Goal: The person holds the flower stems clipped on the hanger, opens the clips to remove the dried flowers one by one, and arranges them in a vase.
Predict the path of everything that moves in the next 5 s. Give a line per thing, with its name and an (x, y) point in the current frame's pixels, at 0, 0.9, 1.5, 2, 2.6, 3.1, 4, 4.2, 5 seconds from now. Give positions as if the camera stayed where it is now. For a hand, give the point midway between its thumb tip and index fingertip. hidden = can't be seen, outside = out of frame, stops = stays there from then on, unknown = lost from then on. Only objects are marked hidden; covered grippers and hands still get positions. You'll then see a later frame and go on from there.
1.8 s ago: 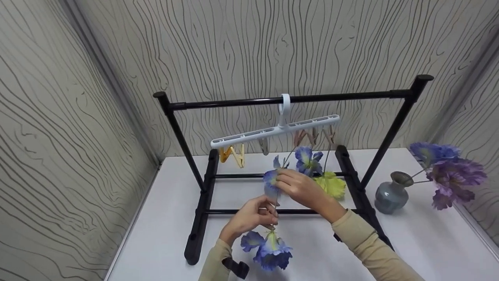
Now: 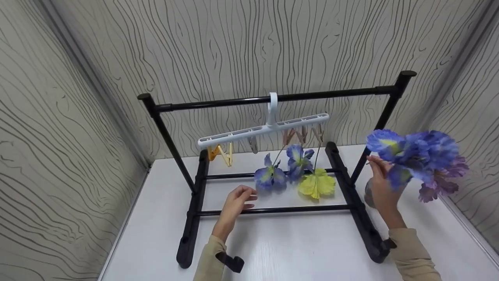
blue iris flower: (405, 156) (457, 175) (474, 196) (471, 180) (466, 167) (460, 167) (446, 168) (442, 173) (441, 174)
blue iris flower: (270, 176) (270, 176) (270, 176) (270, 176) (270, 176) (270, 176) (274, 196) (273, 199) (279, 214)
left hand: (259, 197) (256, 199) (255, 201) (254, 201) (254, 200) (262, 178) (291, 168) (288, 173) (287, 190)
right hand: (377, 167) (412, 177) (415, 182) (419, 181) (416, 181) (414, 181) (406, 183) (398, 189) (307, 164)

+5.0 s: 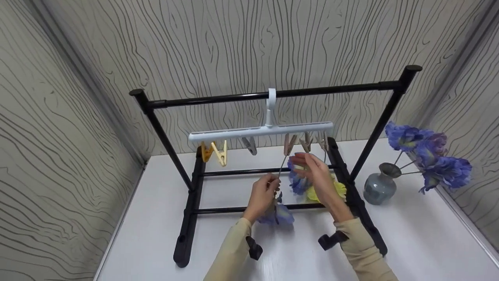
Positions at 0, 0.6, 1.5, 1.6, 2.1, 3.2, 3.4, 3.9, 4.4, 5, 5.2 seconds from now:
blue iris flower: (278, 214) (277, 221) (280, 222) (280, 222) (280, 222) (278, 230) (278, 230) (271, 235) (263, 237) (261, 231) (264, 231)
pale blue clip hanger: (265, 130) (265, 133) (266, 132) (267, 132) (267, 130) (275, 125) (269, 123) stops
left hand: (286, 188) (288, 193) (292, 194) (293, 194) (292, 197) (290, 199) (290, 199) (292, 205) (290, 208) (288, 211) (288, 203)
right hand: (306, 162) (297, 144) (298, 143) (299, 143) (301, 141) (302, 159) (299, 168) (302, 180) (307, 186) (313, 190) (319, 188)

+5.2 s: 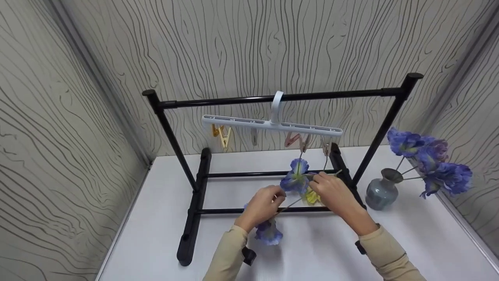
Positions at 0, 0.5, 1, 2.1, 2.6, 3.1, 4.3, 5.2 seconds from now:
blue iris flower: (267, 232) (284, 231) (297, 220) hidden hidden (435, 182) (473, 185) (469, 180)
left hand: (291, 204) (279, 192) (277, 194) (280, 198) (278, 201) (277, 202) stops
right hand: (322, 191) (336, 188) (354, 185) unknown

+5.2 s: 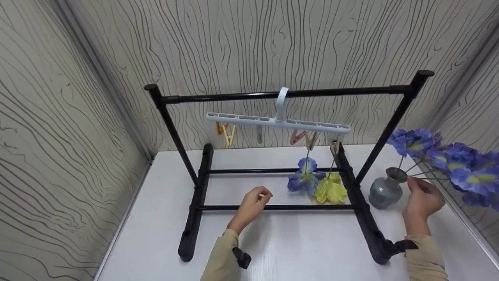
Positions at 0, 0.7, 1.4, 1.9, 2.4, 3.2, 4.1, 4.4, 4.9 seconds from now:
blue iris flower: (306, 177) (306, 177) (312, 174) (316, 202) (315, 219) (315, 226) (311, 228) (312, 231) (301, 229)
pale blue clip hanger: (279, 123) (279, 123) (279, 123) (277, 125) (273, 126) (269, 124) stops
left hand: (277, 202) (283, 198) (311, 167) (318, 181) (318, 186) (319, 191) (316, 192) (316, 193) (311, 191)
right hand: (415, 183) (376, 184) (344, 163) (329, 156) (319, 148) (307, 149) stops

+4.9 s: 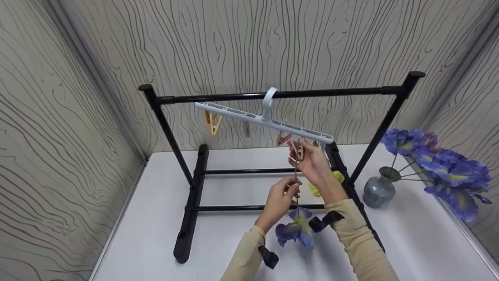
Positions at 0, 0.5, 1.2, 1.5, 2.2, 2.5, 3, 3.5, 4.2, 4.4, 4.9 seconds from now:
blue iris flower: (296, 229) (295, 232) (291, 238) (284, 245) (263, 247) (236, 211) (240, 201) (267, 189) (300, 159) (314, 144) (352, 133)
left hand: (306, 191) (299, 190) (302, 195) (302, 201) (294, 216) (285, 211) (286, 196) (270, 183) (261, 183) stops
right hand: (305, 147) (302, 156) (297, 184) (299, 183) (303, 195) (307, 204) (319, 205) (339, 202) (357, 194) (363, 193) (377, 188)

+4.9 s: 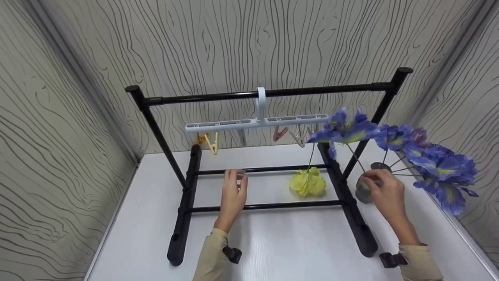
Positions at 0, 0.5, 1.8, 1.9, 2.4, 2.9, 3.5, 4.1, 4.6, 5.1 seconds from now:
blue iris flower: (343, 130) (409, 146) (465, 147) (461, 146) (444, 153) (428, 157) (415, 152) (388, 148) (380, 156) (382, 158)
yellow flower: (308, 183) (308, 183) (308, 183) (308, 183) (324, 193) (317, 187) (312, 188) (302, 216) (301, 220) (300, 224)
left hand: (252, 181) (265, 181) (316, 176) (316, 176) (320, 177) (317, 174) (317, 184) (315, 184) (313, 189) (313, 196)
right hand: (369, 184) (390, 177) (403, 171) (400, 170) (395, 174) (391, 172) (389, 173) (389, 180) (374, 189) (335, 176)

